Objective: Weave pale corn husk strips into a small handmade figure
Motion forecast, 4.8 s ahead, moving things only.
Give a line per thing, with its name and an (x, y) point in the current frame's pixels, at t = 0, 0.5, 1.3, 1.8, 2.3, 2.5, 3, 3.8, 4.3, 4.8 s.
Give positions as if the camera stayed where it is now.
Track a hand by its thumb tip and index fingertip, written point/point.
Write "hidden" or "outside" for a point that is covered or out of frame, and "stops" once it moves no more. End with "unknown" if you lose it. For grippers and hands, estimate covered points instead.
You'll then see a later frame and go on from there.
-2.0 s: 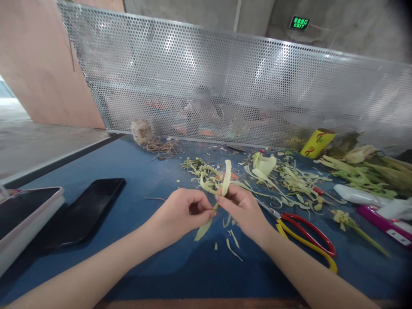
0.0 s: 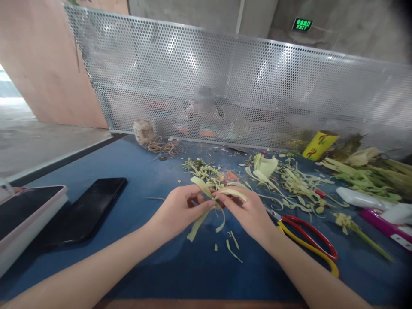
pale corn husk figure: (214, 199) (211, 193) (210, 188) (211, 191) (213, 191) (213, 193) (213, 193) (212, 197) stops
left hand: (215, 203)/(206, 212) (214, 194)/(213, 190) (213, 197)/(208, 194) (210, 196)/(206, 200) (211, 194)/(207, 193) (210, 194)/(206, 192) (211, 194)/(203, 193) (214, 204)/(209, 201) (213, 199)/(207, 201) (214, 200)/(209, 202)
right hand: (220, 196)/(214, 199) (222, 199)/(231, 173) (220, 199)/(218, 199) (219, 192)/(220, 195) (219, 198)/(229, 185) (223, 202)/(223, 200) (219, 205)/(221, 201) (217, 209)/(215, 206) (214, 220)/(211, 205) (224, 212)/(216, 210)

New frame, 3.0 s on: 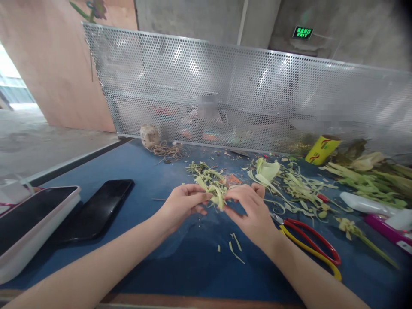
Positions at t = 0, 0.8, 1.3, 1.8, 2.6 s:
left hand: (215, 196)/(207, 195) (218, 205)/(213, 202) (216, 201)/(211, 202) (217, 201)/(213, 204) (225, 207)/(221, 205)
right hand: (222, 206)/(224, 202) (221, 210)/(219, 207) (218, 220)/(215, 207) (227, 213)/(219, 211) (225, 198)/(240, 216)

